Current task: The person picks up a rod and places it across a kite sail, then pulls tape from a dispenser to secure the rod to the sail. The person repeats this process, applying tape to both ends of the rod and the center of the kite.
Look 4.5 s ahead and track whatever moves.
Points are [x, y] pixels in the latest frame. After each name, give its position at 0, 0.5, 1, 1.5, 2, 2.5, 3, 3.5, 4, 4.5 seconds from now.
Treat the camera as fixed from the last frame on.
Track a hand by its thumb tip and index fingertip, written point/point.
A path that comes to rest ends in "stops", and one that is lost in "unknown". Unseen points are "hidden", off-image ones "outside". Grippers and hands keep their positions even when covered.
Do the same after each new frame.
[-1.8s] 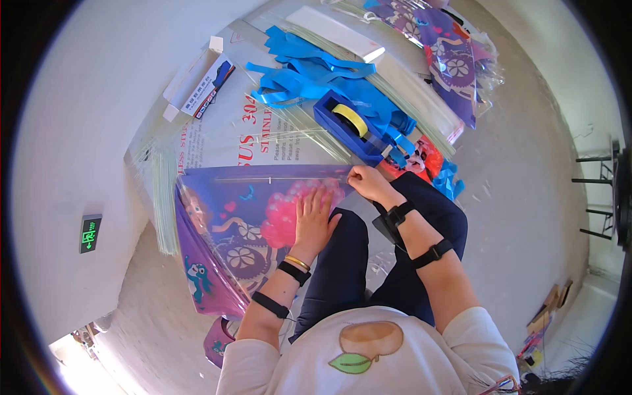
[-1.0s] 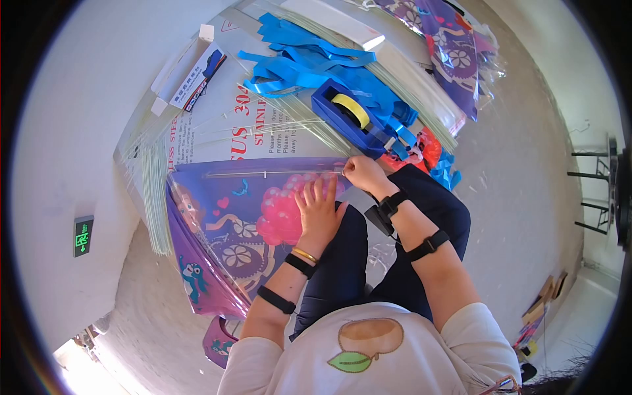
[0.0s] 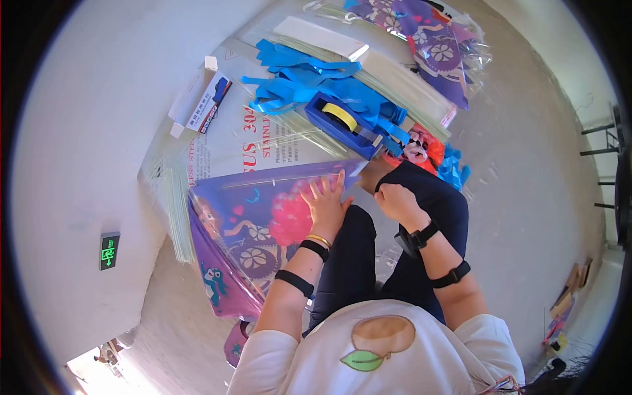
left hand: [352, 198]/[341, 170] [351, 197]/[331, 170] [291, 199]/[270, 179] [253, 184]/[228, 180] [269, 174]/[245, 164] [321, 170]/[300, 147] [331, 181]/[312, 154] [352, 195]/[347, 173] [377, 170]/[379, 147] [376, 177]/[376, 157]
right hand: [375, 194]/[383, 199] [391, 188]/[397, 189] [393, 150]/[395, 148] [405, 160]/[403, 158] [408, 159]/[406, 157] [413, 162]/[412, 159] [388, 142]/[387, 131] [374, 133]/[376, 132] [385, 142]/[394, 148] [394, 152]/[390, 153]

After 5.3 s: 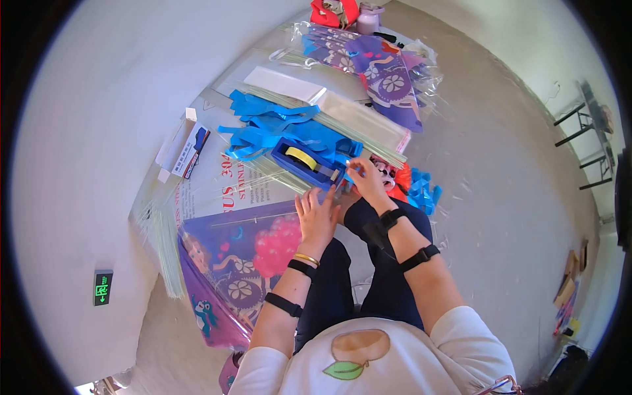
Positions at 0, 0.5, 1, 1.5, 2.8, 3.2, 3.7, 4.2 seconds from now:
piece of clear tape: [349, 164] [339, 154] [355, 170] [343, 175] [244, 224] [243, 223] [243, 222] hidden
left hand: [337, 207]/[333, 186] [335, 207]/[333, 186] [336, 206]/[333, 186] [335, 205]/[333, 184] [236, 242]/[236, 219] [236, 239]/[239, 218] [240, 239]/[242, 217] [238, 241]/[247, 217]
right hand: [349, 170]/[349, 168] [336, 167]/[338, 155] [353, 170]/[361, 159] [340, 178]/[349, 165] [248, 237]/[244, 226] [247, 238]/[245, 226] [246, 235]/[243, 226] [276, 230]/[272, 229]

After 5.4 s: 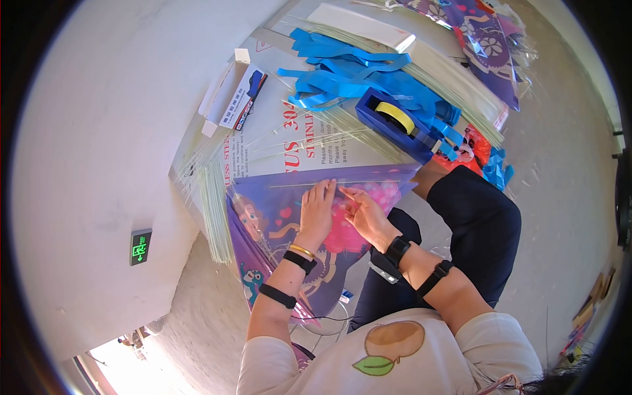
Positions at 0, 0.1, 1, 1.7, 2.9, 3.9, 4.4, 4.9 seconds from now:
purple printed kite sail: [286, 232] [286, 232] [286, 232] [286, 232] [286, 232] [297, 233] [288, 259] [288, 254]
thin translucent kite rod: [325, 183] [325, 183] [325, 183] [325, 183] [325, 183] [323, 188] [310, 233] hidden
left hand: [327, 205]/[332, 181] [328, 205]/[333, 181] [328, 205]/[332, 180] [330, 204]/[339, 179] [341, 210]/[317, 191] [364, 259]/[350, 243] [346, 261]/[341, 247] [307, 304]/[309, 309]
right hand: [353, 196]/[348, 191] [354, 195]/[349, 190] [351, 195]/[347, 190] [349, 195]/[346, 189] [410, 183]/[407, 176] [406, 181]/[411, 181] [371, 262]/[372, 258] [358, 319]/[354, 311]

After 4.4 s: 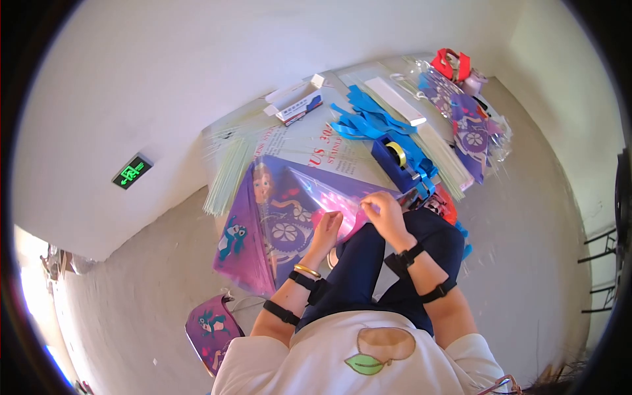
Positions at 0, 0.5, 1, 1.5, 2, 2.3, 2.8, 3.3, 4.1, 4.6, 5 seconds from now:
purple printed kite sail: [288, 212] [276, 226] [252, 241] [251, 229] [255, 216] stops
left hand: [340, 215]/[337, 211] [283, 259]/[280, 267] [235, 271]/[231, 276] [257, 242]/[249, 234] [333, 216]/[315, 192] unknown
right hand: [363, 206]/[365, 204] [335, 260]/[334, 253] [359, 247]/[357, 244] [369, 224]/[368, 222] [363, 177]/[363, 172] [355, 160]/[356, 158] [362, 196]/[364, 193] [362, 200]/[363, 198] [365, 195]/[366, 194] [367, 199]/[369, 197] [368, 199]/[371, 198]

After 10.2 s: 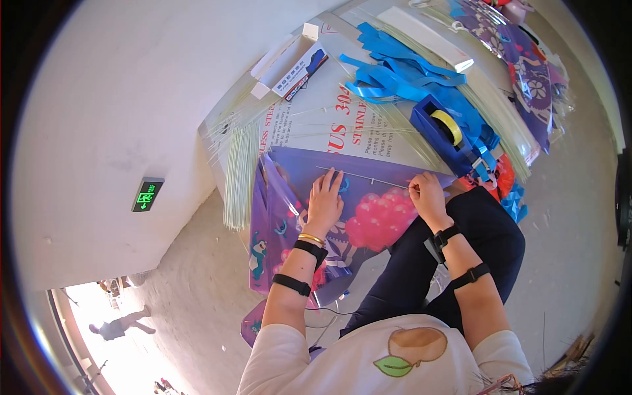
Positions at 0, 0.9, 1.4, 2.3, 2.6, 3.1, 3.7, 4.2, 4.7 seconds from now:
right hand: [413, 188]/[414, 188] [404, 186]/[406, 183] [370, 185]/[373, 176] [371, 184]/[374, 175] [388, 202]/[386, 187] [396, 213]/[397, 189] [392, 205]/[395, 180] [391, 205]/[394, 181] [374, 182]/[374, 168]

